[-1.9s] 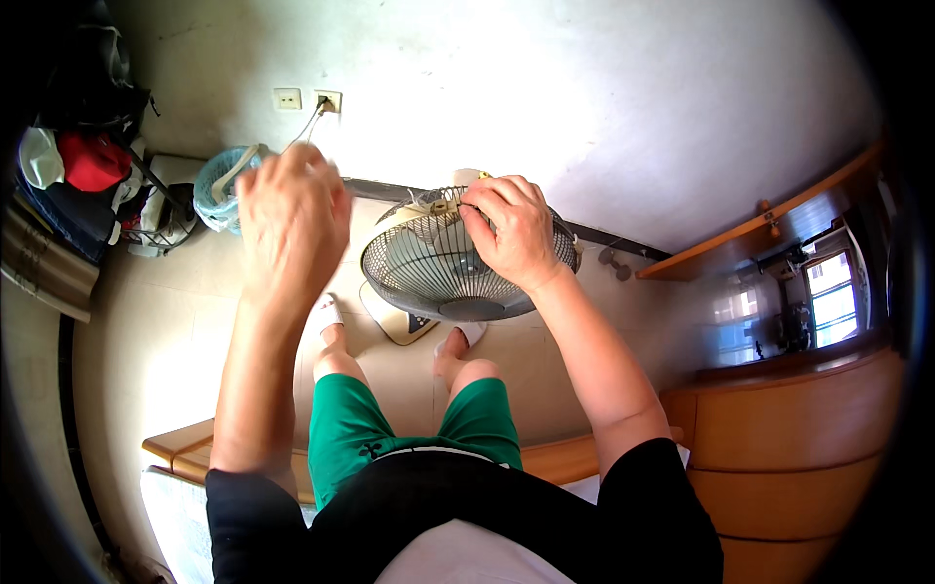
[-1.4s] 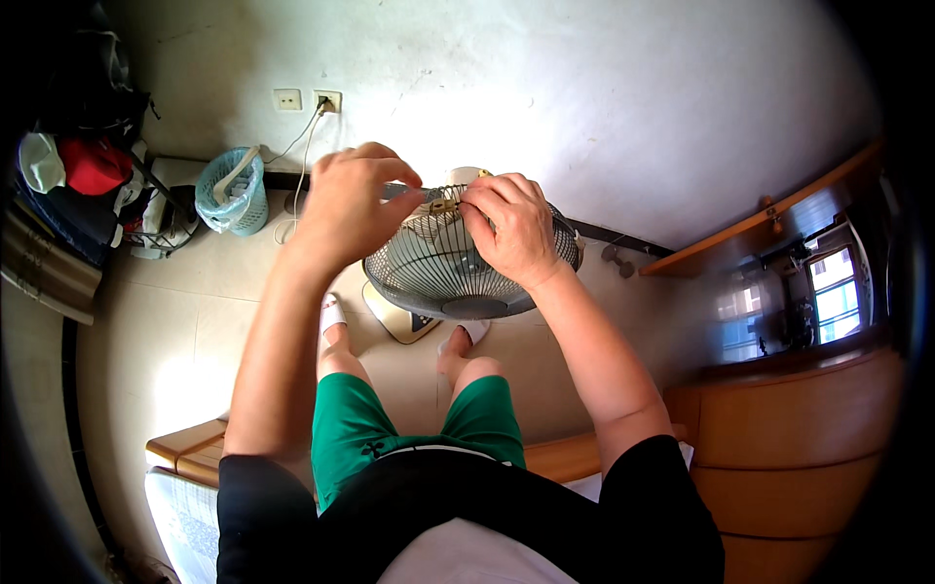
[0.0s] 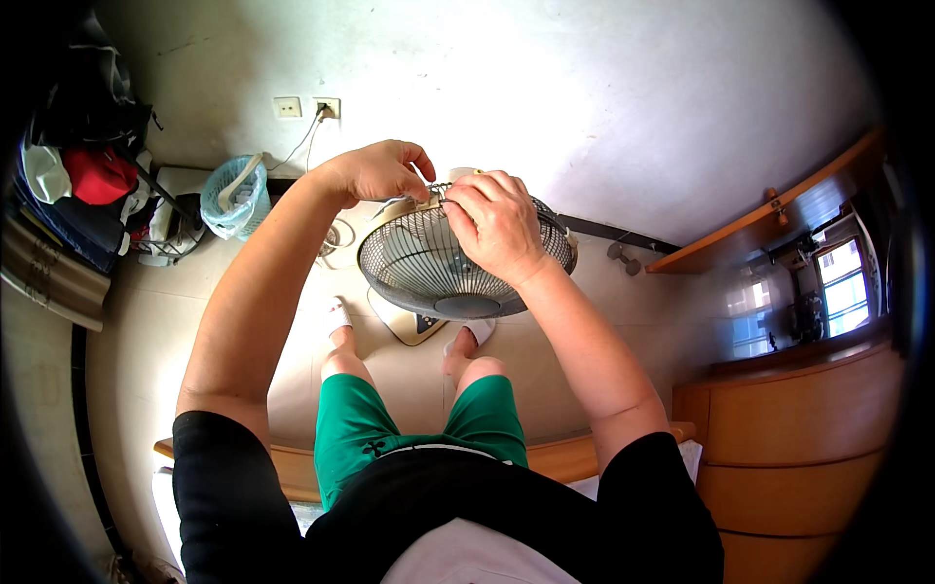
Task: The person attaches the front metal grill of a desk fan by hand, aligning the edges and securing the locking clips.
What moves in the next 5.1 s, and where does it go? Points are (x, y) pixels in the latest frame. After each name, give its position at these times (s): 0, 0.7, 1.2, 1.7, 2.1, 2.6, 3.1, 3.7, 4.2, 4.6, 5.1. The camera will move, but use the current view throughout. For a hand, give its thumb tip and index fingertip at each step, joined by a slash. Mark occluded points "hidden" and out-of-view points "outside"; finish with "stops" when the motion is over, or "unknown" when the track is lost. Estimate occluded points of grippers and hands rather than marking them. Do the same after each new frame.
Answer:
front wire fan grill: (460, 270) (463, 272) (462, 272) (464, 277) (463, 289) (465, 306) (485, 308) (473, 308) (480, 305) (474, 298) (466, 285)
cream plastic fan rim ring: (400, 206) (400, 206) (400, 206) (400, 206) (400, 206) (400, 206) (400, 206) (400, 206) (400, 206) (400, 206) (619, 261)
white tie string: hidden hidden hidden hidden (425, 234) (447, 192) (454, 219) (426, 230) hidden hidden hidden
left hand: (426, 193)/(427, 186) (360, 116)/(346, 124) (424, 280)/(368, 232) (440, 295)/(383, 252) (430, 294)/(386, 273) (411, 288)/(393, 300) (411, 290)/(396, 311) (408, 286)/(395, 306) (406, 285)/(392, 308) (385, 257)/(373, 286) (367, 245)/(355, 275)
right hand: (452, 205)/(453, 198) (459, 204)/(459, 200) (456, 198)/(456, 194) (452, 201)/(457, 192) (424, 192)/(431, 191) (441, 109)/(447, 113) (460, 108)/(468, 101) (420, 196)/(420, 196) (459, 130)/(479, 141) (588, 236)/(586, 234) (560, 245)/(554, 233)

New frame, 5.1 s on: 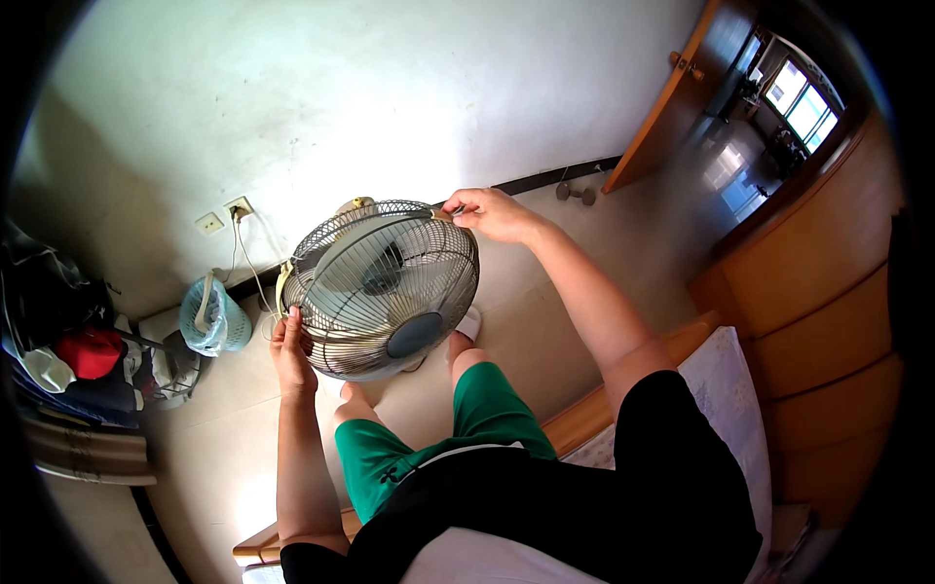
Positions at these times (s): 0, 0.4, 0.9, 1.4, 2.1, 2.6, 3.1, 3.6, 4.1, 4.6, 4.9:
front wire fan grill: (389, 299) (384, 299) (381, 297) (372, 308) (383, 290) (385, 284) (383, 284) (381, 291) (384, 295) (401, 299) (404, 310)
cream plastic fan rim ring: (443, 215) (443, 223) (433, 229) (429, 241) (451, 221) (456, 216) (455, 217) (450, 220) (449, 217) (461, 215) (456, 223)
left hand: (291, 308)/(295, 335) (280, 308)/(284, 333) (270, 306)/(282, 309) (256, 318)/(263, 306) (284, 305)/(287, 325) (292, 295)/(293, 314) (283, 295)/(287, 320) (283, 306)/(285, 331) (284, 303)/(289, 330) (291, 304)/(301, 326) (297, 325)/(307, 347)
right hand: (454, 221)/(446, 214) (454, 225)/(453, 218) (449, 230)/(450, 220) (451, 233)/(464, 228) (460, 216)/(467, 224) (468, 220)/(470, 210) (464, 213)/(472, 214) (456, 209)/(466, 225) (454, 210)/(460, 211) (475, 222)/(477, 241) (475, 232)/(480, 235)

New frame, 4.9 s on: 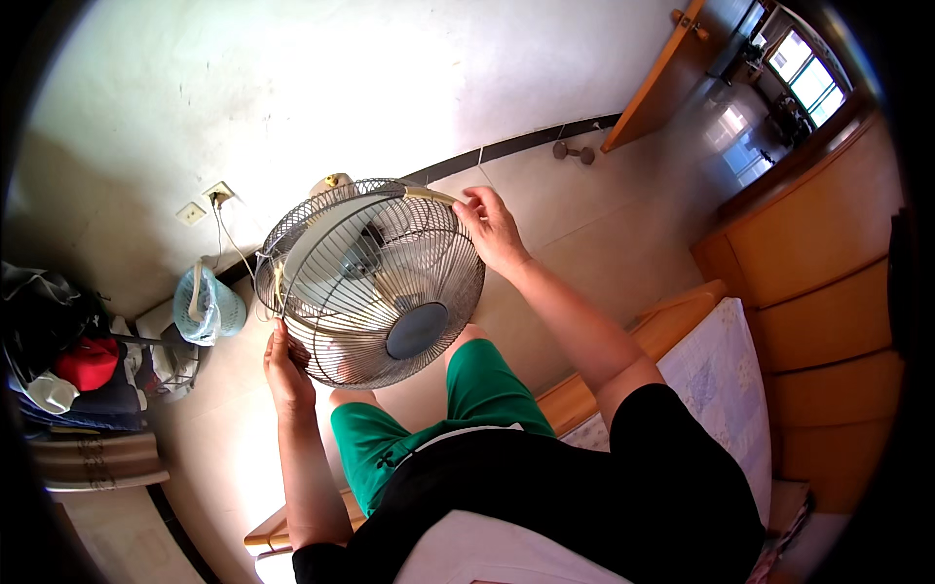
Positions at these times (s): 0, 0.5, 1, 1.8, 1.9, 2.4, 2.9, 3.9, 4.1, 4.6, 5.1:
front wire fan grill: (384, 293) (378, 285) (380, 289) (386, 291) (386, 292) (383, 293) (358, 289) (381, 288) (391, 279) (424, 267) (447, 259)
cream plastic fan rim ring: (435, 196) (495, 275) (420, 188) (428, 191) (427, 192) (498, 285) (492, 269) (505, 262) (537, 192) (462, 236) (466, 224)
left hand: (273, 320)/(287, 341) (274, 321)/(287, 338) (274, 321)/(286, 338) (282, 327)/(296, 342) (282, 329)/(296, 341) (279, 326)/(293, 346) (247, 284)/(258, 315) (275, 323)/(293, 313) (293, 322)/(306, 323) (331, 299)/(319, 296) (437, 201)/(436, 204)
right hand: (457, 204)/(463, 206) (436, 181)/(432, 180) (431, 183)/(431, 183) (440, 184)/(438, 173) (438, 185)/(437, 177) (435, 198)/(441, 192) (468, 200)/(463, 191) (438, 201)/(447, 204) (447, 202)/(452, 201) (457, 200)/(459, 202) (457, 195)/(453, 195)

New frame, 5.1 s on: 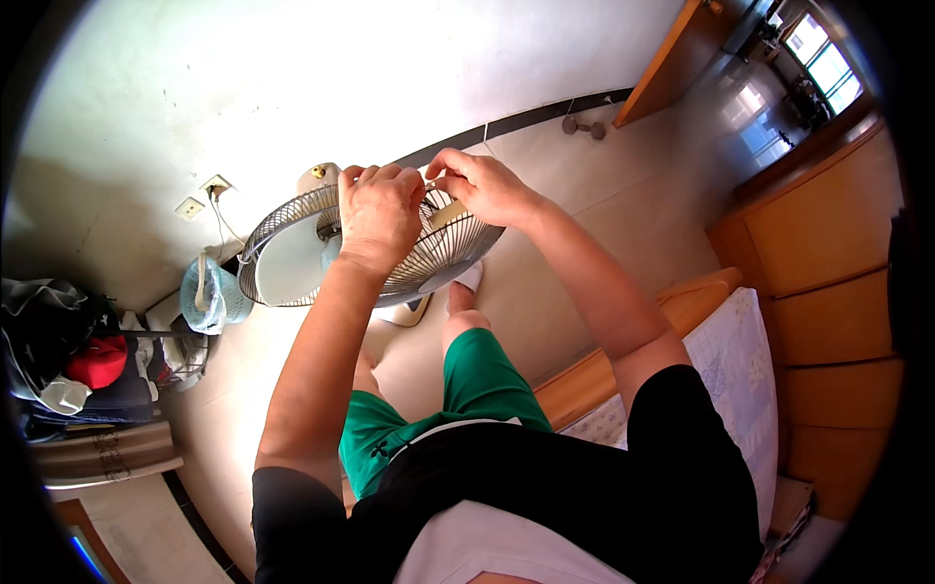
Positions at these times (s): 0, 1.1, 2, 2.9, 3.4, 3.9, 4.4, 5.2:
front wire fan grill: (430, 251) (415, 253) (396, 264) (411, 251) (392, 255) stops
cream plastic fan rim ring: (449, 213) (469, 305) (459, 322) (468, 301) (463, 337) (401, 372) (349, 389) (299, 325)
left hand: (415, 190)/(414, 194) (391, 202)/(398, 188) (386, 208)/(388, 172) (376, 258)/(358, 256) (332, 318)/(312, 303) (359, 452)/(334, 440) (384, 454)/(364, 439) (364, 456)/(359, 445)
right hand: (438, 183)/(435, 182) (419, 192)/(418, 184) (408, 177)/(425, 191) (429, 177)/(443, 181) (488, 221)/(496, 222) (421, 353)/(416, 340) (369, 327)/(373, 322) (446, 403)/(457, 401)

